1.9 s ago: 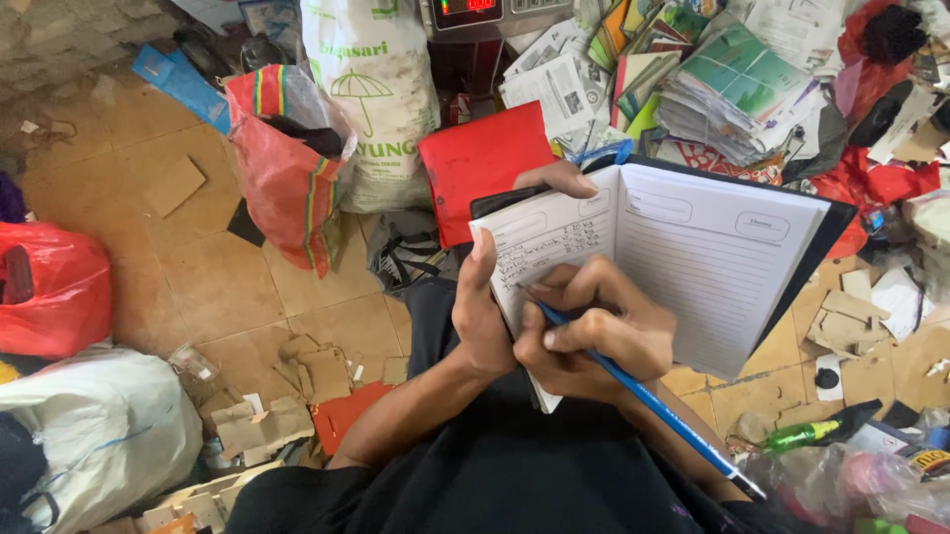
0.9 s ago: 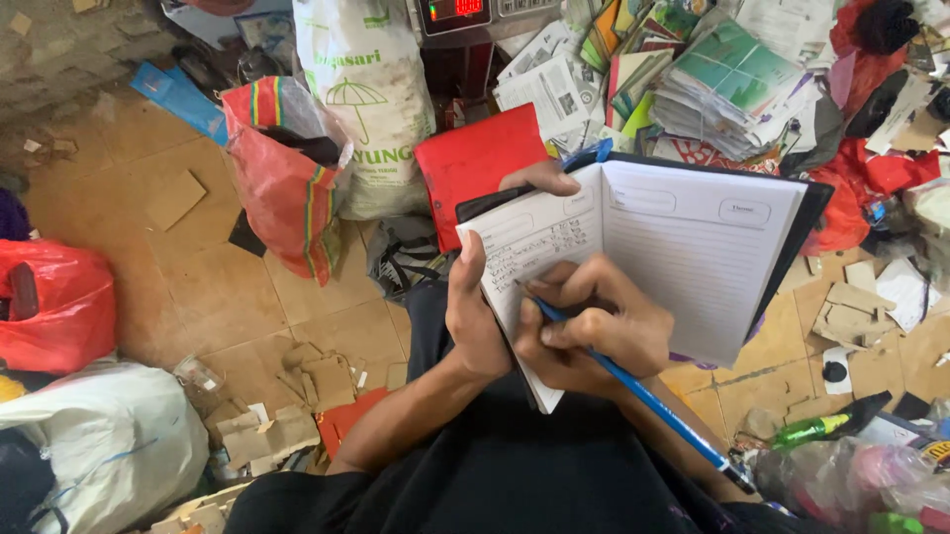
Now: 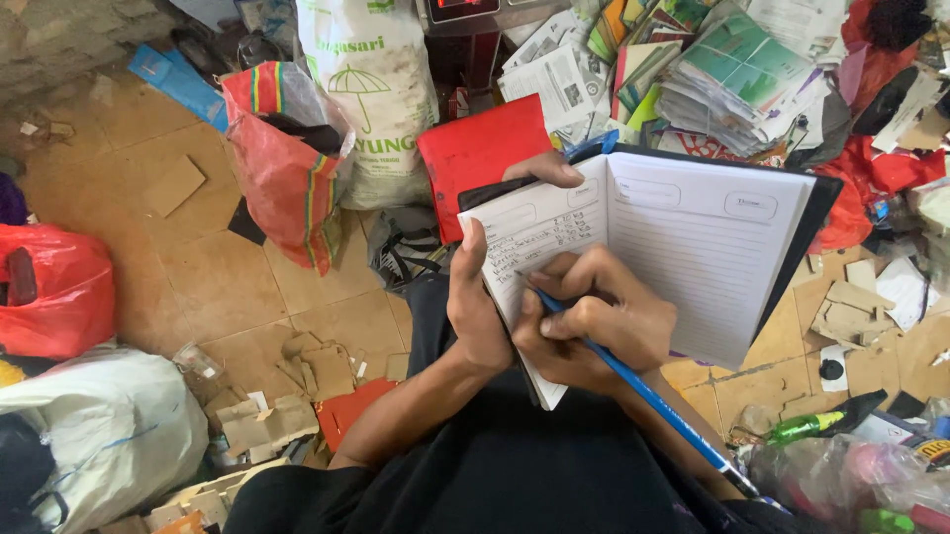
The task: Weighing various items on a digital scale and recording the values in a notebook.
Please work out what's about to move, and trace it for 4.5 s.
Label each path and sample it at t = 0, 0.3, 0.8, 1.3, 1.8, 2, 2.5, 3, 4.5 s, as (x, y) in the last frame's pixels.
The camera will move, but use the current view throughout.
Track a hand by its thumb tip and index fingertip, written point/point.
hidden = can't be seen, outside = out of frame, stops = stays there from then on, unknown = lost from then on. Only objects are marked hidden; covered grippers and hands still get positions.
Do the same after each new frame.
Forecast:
black-covered lined notebook: (617, 255) (615, 256) (613, 256) (614, 255) (611, 256) (609, 256) (607, 257) (603, 258) (596, 262)
left hand: (463, 221)/(550, 199) (462, 217)/(555, 192) (463, 217)/(557, 192) (465, 217)/(559, 191) (466, 219)/(554, 197) (466, 220)/(552, 193) (465, 220)/(551, 192) (462, 217)/(550, 188) (492, 245)/(552, 175)
right hand: (519, 295)/(557, 326) (522, 293)/(559, 323) (523, 287)/(560, 319) (528, 284)/(565, 320) (530, 282)/(566, 318) (531, 280)/(566, 317) (534, 276)/(566, 315) (550, 283)/(580, 301) (551, 289)/(584, 323)

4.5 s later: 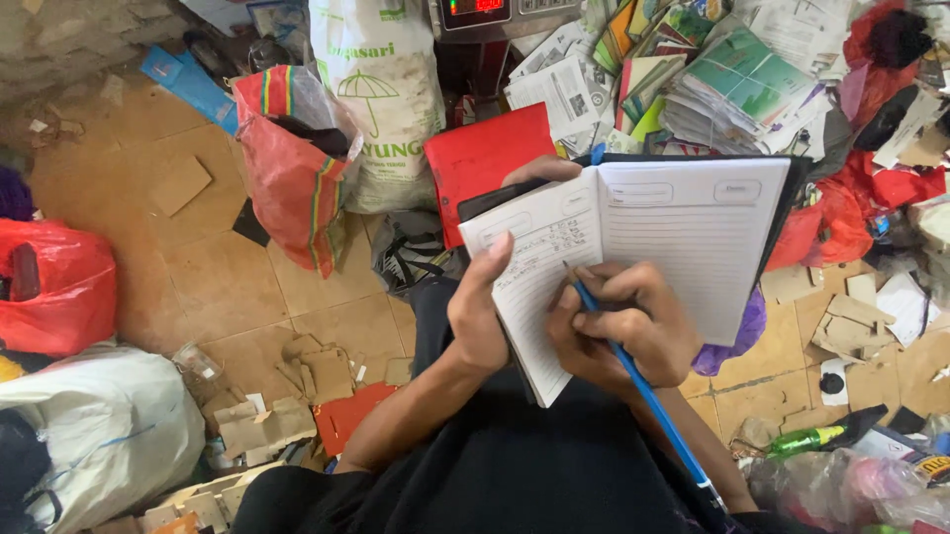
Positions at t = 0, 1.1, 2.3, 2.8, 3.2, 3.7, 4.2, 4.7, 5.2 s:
blue pencil: (641, 389) (639, 366) stops
left hand: (505, 242)/(563, 177) (490, 232)/(557, 174) stops
right hand: (559, 289)/(592, 323) (547, 282)/(580, 307) (562, 271)/(593, 307) (557, 267)/(586, 302) (559, 268)/(589, 301) (560, 267)/(588, 301) (570, 267)/(596, 302) stops

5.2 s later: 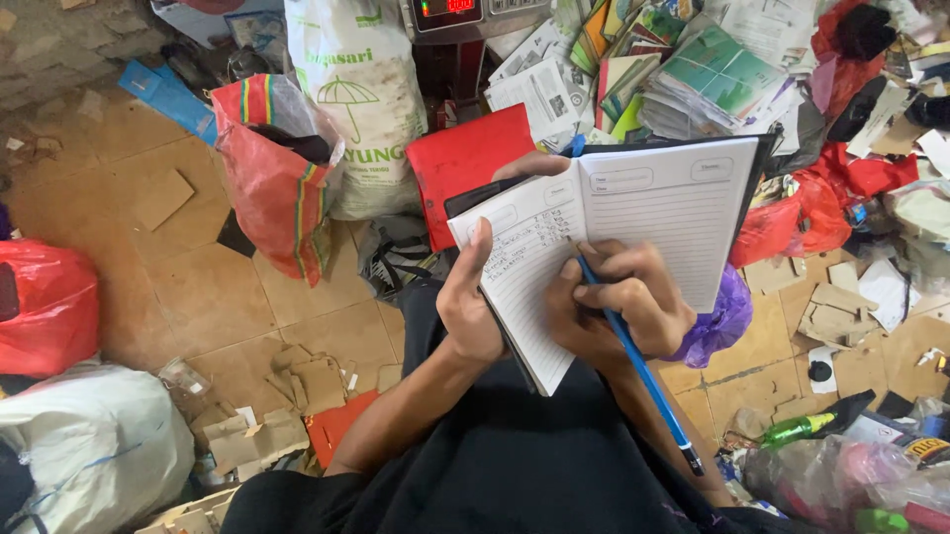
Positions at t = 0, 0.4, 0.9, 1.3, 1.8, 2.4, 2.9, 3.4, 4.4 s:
black-covered lined notebook: (591, 246) (589, 245) (602, 247) (580, 268) (573, 245) (576, 230) (531, 199) (603, 111) outside
blue pencil: (634, 356) (632, 354) (668, 367) (604, 267) (573, 234) (574, 216) hidden hidden hidden
left hand: (479, 221)/(547, 176) (482, 221)/(546, 174) (499, 213)/(560, 173) (503, 184)/(559, 153) (498, 162)/(559, 135) (528, 148)/(570, 116) (518, 116)/(528, 74) (552, 9)/(588, 25) outside
right hand: (569, 258)/(592, 298) (566, 253)/(590, 294) (605, 256)/(627, 287) (607, 250)/(587, 197) (652, 226)/(691, 155) (641, 255)/(648, 206) (550, 261)/(577, 188) (607, 188)/(641, 108) outside

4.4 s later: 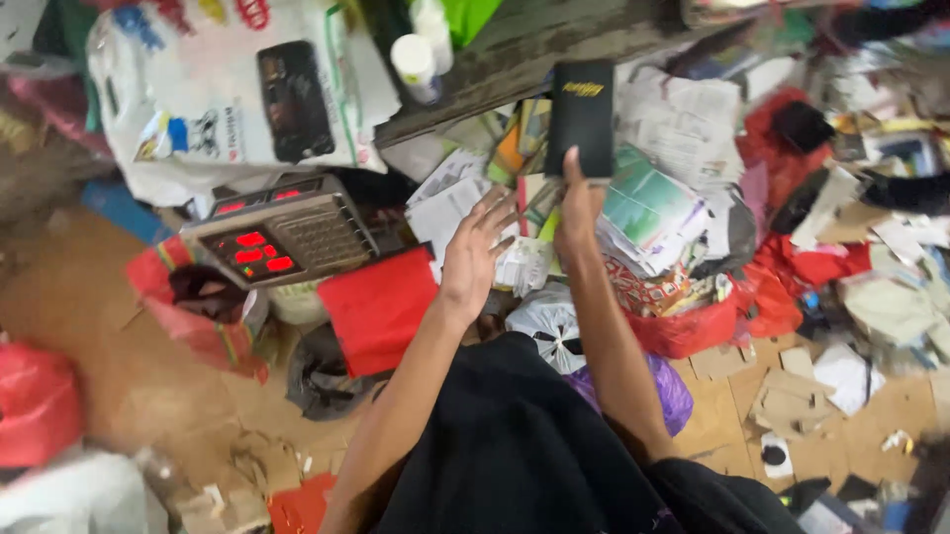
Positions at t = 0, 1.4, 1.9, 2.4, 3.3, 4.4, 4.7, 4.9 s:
red tote bag of papers: (383, 307) (383, 307) (362, 299) (355, 320) (433, 372) (535, 241) stops
left hand: (477, 212)/(503, 191) (323, 355)/(342, 351) (315, 318)/(311, 317) (315, 340)/(312, 335) (386, 392)/(391, 388) (400, 418)/(401, 432) (368, 429)/(375, 424) (345, 435)/(354, 428)
right hand: (571, 154)/(581, 150) (433, 302)/(444, 294) (434, 288)/(436, 285) (399, 321)/(393, 323) (428, 383)/(434, 393) (458, 413)/(455, 405) (433, 422)/(431, 411) (450, 407)/(449, 398)

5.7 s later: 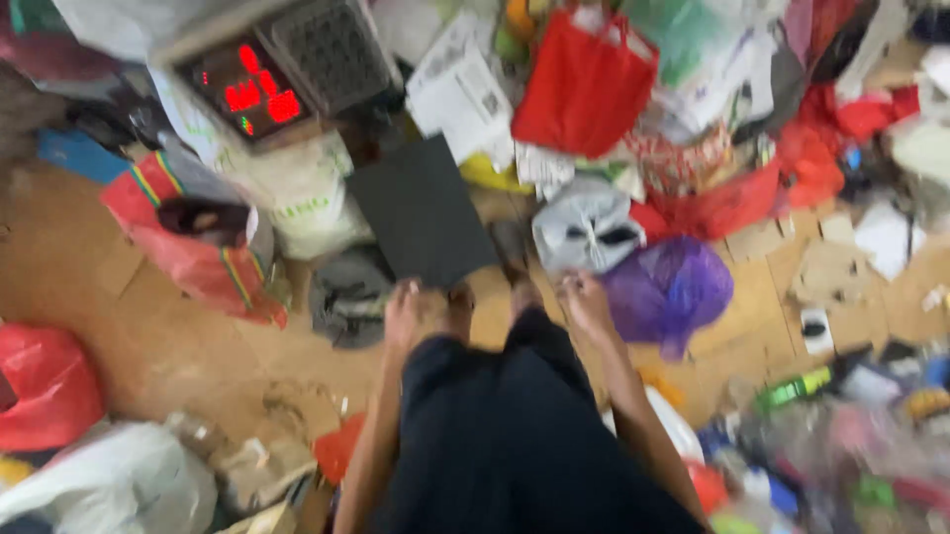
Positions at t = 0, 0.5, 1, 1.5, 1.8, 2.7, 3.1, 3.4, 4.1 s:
stack of white printed papers: (459, 96) (459, 96) (459, 96) (459, 96) (463, 116) (538, 109) (533, 90) (535, 92) (527, 103)
yellow bag: (493, 174) (493, 174) (493, 174) (493, 174) (493, 174) (493, 174) (493, 174) (493, 174) (437, 162)
left hand: (413, 287)/(420, 280) (466, 210)/(472, 206) (469, 233)/(471, 233) (469, 246)/(473, 245) (477, 247)/(485, 254) (472, 263)/(478, 266) (485, 259)/(485, 254) (490, 270)/(487, 264) (473, 277)/(477, 268)
right hand: (564, 275)/(560, 267) (505, 155)/(496, 164) (515, 178)/(506, 181) (489, 156)/(512, 152) (490, 167)/(506, 160) (546, 129)/(530, 124) (536, 111)/(519, 99) (470, 122)/(470, 95) (453, 105)/(455, 99)

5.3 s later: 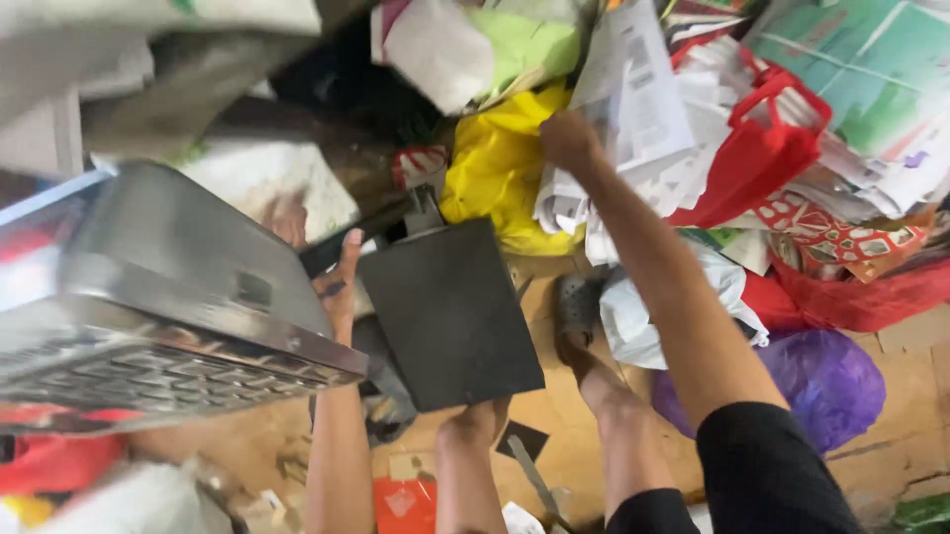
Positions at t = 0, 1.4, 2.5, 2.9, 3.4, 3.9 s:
yellow bag: (502, 171) (509, 137) outside (742, 146) (739, 235) (763, 246)
left hand: (378, 248)/(334, 242) (355, 255)/(343, 254) (350, 243)/(351, 233) (355, 290)/(365, 267) (261, 212)/(285, 183) (287, 234)/(311, 206)
right hand: (549, 135)/(552, 136) (586, 152)/(584, 151) (755, 254)/(743, 244) (845, 366)/(832, 345) (821, 424)/(817, 405) (836, 405)/(866, 400)

